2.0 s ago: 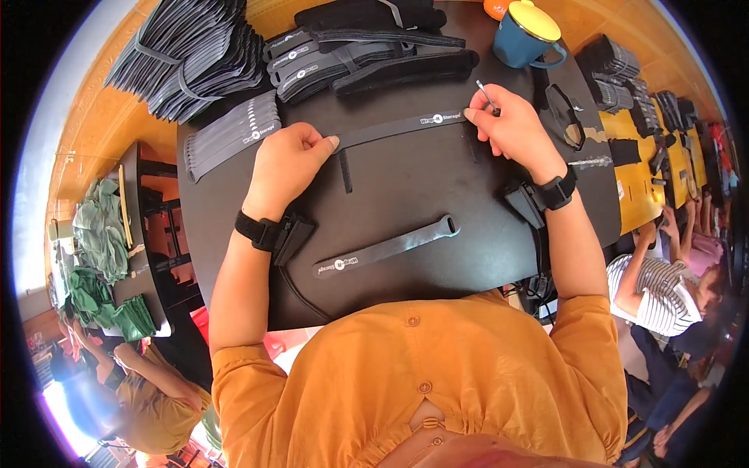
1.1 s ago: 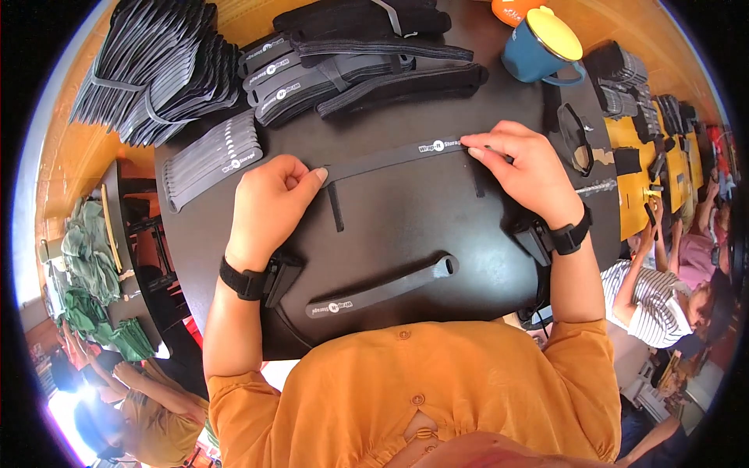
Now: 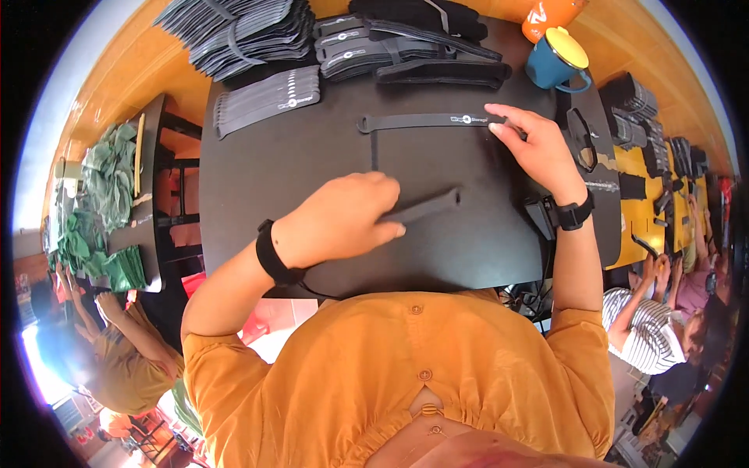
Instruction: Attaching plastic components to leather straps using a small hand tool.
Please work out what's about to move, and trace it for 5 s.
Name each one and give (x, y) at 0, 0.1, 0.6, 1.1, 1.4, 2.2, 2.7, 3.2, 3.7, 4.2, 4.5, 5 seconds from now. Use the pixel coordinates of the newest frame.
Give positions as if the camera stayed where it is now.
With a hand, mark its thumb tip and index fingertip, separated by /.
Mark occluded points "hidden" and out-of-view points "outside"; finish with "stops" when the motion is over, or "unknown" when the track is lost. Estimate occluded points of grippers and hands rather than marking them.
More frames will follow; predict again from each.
stack of gray straps: (400, 215) (395, 176) (340, 108) (400, 103) (432, 98) (355, 56) (366, 63) (355, 68) (355, 72) (360, 61) (349, 68) (354, 71)
small yellow-handled screwdriver: (515, 128) (520, 127) (493, 137) (460, 130) (458, 147) (426, 129) (418, 148) (422, 150) (419, 146) (414, 149) (436, 173) (417, 140)
left hand: (395, 230)/(382, 204) (391, 205)/(373, 182) (356, 83)/(365, 95) (394, 108)/(417, 110) (397, 113)/(434, 113) (360, 93)/(402, 94) (359, 90)/(402, 94) (357, 96)/(394, 93) (366, 94)/(404, 97) (374, 99)/(402, 104) (361, 89)/(399, 93) (371, 97)/(401, 105)
right hand: (496, 130)/(489, 110) (499, 125)/(493, 103) (457, 140)/(453, 119) (421, 133)/(415, 141) (413, 156)/(415, 140) (440, 138)/(429, 139) (427, 158)/(419, 158) (430, 151)/(417, 163) (427, 154)/(417, 162) (423, 159)/(415, 165) (427, 149)/(415, 165) (426, 150)/(420, 154)

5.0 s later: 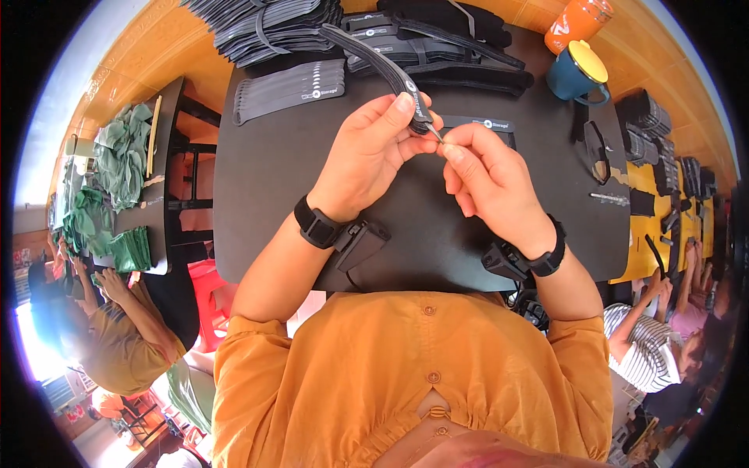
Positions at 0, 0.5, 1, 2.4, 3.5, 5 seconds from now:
stack of gray straps: (386, 67) (398, 68) (417, 80) (455, 91) (436, 165) (305, 138)
gray strap with white logo: hidden hidden hidden (494, 110) (584, 122) (465, 221)
small yellow-handled screwdriver: (441, 140) (441, 142) hidden (515, 109) (632, 159) (526, 216)
left hand: (400, 94)/(429, 104) (403, 96)/(438, 109) (439, 132)/(419, 145) (452, 150)/(435, 166) (431, 185)/(410, 188) (450, 229)/(449, 215)
right hand: (450, 151)/(443, 155) (446, 156)/(427, 120) (454, 154)/(431, 118) (478, 104)/(487, 70) (642, 109)/(631, 109) (494, 249)/(494, 231)

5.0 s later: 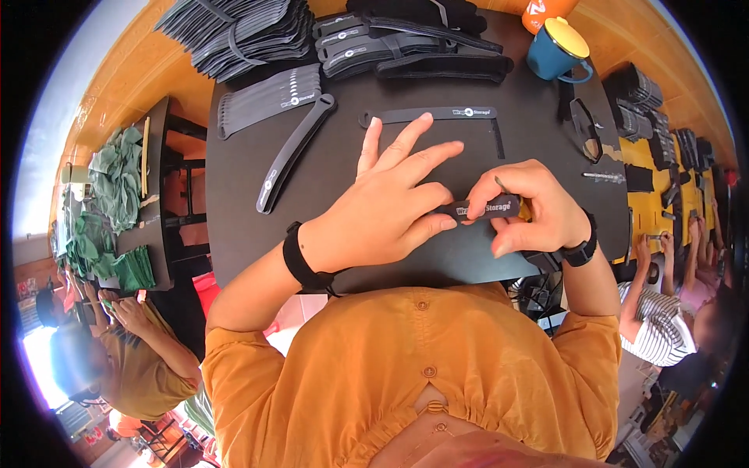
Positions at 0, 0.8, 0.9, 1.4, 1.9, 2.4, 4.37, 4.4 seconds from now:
gray strap with white logo: (454, 212) (431, 123) stops
small yellow-handled screwdriver: (515, 201) (533, 120) (529, 121) (531, 127) (529, 127) (527, 127) (534, 121) (535, 121)
left hand: (440, 221)/(437, 207) (370, 132)/(359, 139) (372, 129)/(362, 135) (371, 130)/(360, 136) (368, 133)/(356, 140) (365, 138)/(353, 143) (365, 134)/(352, 135) (365, 133)/(352, 133)
right hand: (485, 237)/(484, 219) (503, 121)/(511, 130) (502, 121)/(510, 129) (503, 129)/(512, 137) (500, 126)/(508, 137) (498, 126)/(505, 136) (507, 119)/(511, 124) (509, 118)/(512, 123)

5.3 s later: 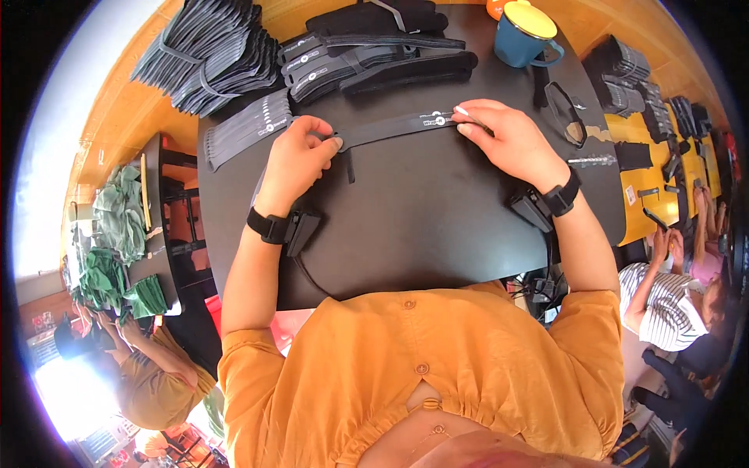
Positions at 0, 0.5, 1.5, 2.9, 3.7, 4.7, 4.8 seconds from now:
stack of gray straps: (263, 178) (273, 163) (261, 171) (320, 101) (331, 112) (332, 111) (335, 102)
small yellow-handled screwdriver: (482, 126) (482, 114) (347, 175) (386, 170) (389, 173) (386, 178) (381, 178)
left hand: (336, 144)/(325, 140) (275, 187)/(254, 171) (256, 195)/(278, 173) (325, 125)/(364, 119) (329, 129)/(368, 126) (331, 129)/(371, 138) (331, 122)/(370, 134)
right hand: (467, 127)/(461, 114) (463, 116)/(458, 106) (362, 186)/(351, 166) (389, 185)/(391, 182) (396, 184)/(388, 173) (396, 186)/(360, 157) (394, 186)/(356, 155)

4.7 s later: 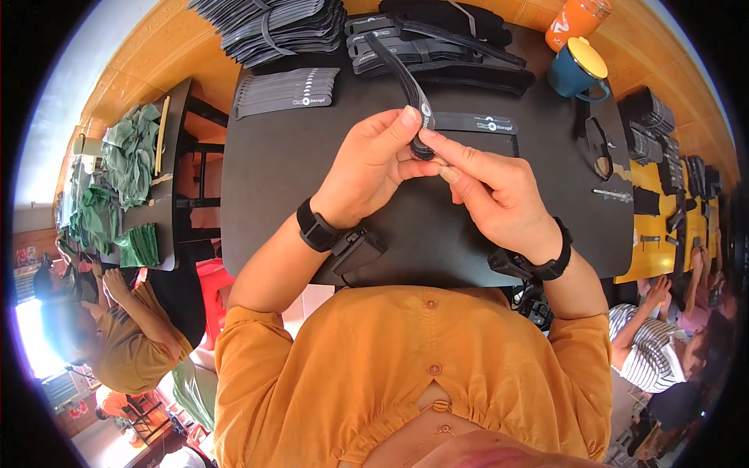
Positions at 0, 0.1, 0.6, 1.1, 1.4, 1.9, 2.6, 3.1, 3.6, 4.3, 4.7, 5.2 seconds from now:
stack of gray straps: (411, 87) (415, 80) (474, 114) (416, 146) (412, 163) (415, 208) (425, 223) (438, 235) (468, 179) (489, 176) (463, 175) (480, 186)
gray strap with white logo: hidden hidden hidden hidden hidden hidden hidden hidden (466, 183) (495, 159) (459, 170) (510, 141)
small yellow-handled screwdriver: (445, 164) (442, 163) (445, 169) (448, 178) (458, 226) (486, 208) (489, 229) (498, 219) (500, 215) (547, 166) (506, 174) (540, 179)
left hand: (402, 104)/(434, 124) (403, 97)/(433, 121) (445, 171)/(430, 162) (429, 171)/(399, 180) (424, 177)/(398, 187) (423, 201)/(410, 209) (446, 223)/(424, 223) (449, 229)/(431, 234) (450, 221)/(431, 231) (458, 209)/(442, 203) (463, 192)/(464, 171) (462, 213)/(461, 176)
right hand: (451, 175)/(427, 137) (450, 174)/(426, 134) (465, 194)/(444, 151) (449, 195)/(428, 147) (449, 202)/(428, 151) (431, 210)/(441, 170) (453, 203)/(457, 196) (464, 192)/(462, 189) (500, 166)/(477, 168) (518, 135)/(516, 126) (468, 157)/(467, 148) (534, 110)/(536, 128)

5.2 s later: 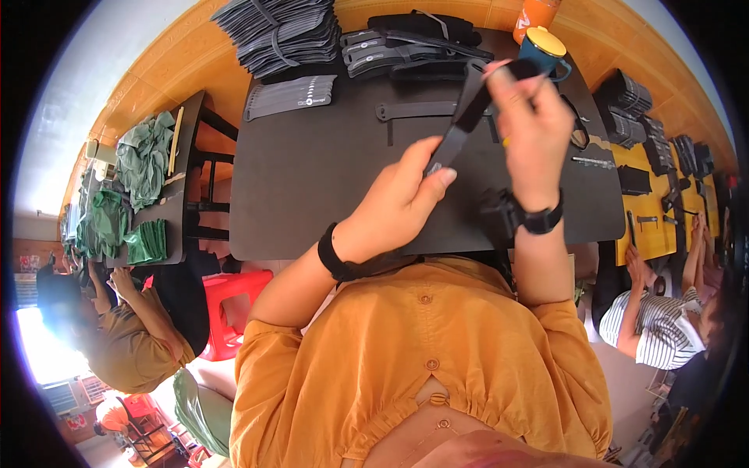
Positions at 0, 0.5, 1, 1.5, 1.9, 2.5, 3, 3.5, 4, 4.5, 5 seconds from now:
stack of gray straps: (453, 138) (428, 169) (441, 152) (318, 129) (315, 136) stops
gray strap with white logo: (477, 108) (444, 98) (540, 77) (597, 97) (553, 112) (459, 164) (439, 135) stops
small yellow-handled screwdriver: (509, 136) (498, 123) (531, 128) (581, 135) (533, 161) (528, 163) (522, 129) stops
left hand: (446, 176)/(443, 147) (439, 129)/(448, 125) (434, 168)/(436, 170) (328, 143)/(323, 140) (356, 186)/(358, 164) (418, 166)/(406, 170) (393, 135)/(384, 143) (386, 133)/(374, 143) (386, 132)/(375, 142) (382, 132)/(372, 144) (380, 132)/(370, 146)
right hand: (492, 78)/(499, 95) (458, 112)/(463, 104) (528, 67)/(526, 93) (596, 88)/(590, 104) (524, 110)/(514, 108) (505, 174)/(488, 153) (495, 133)/(499, 139) stops

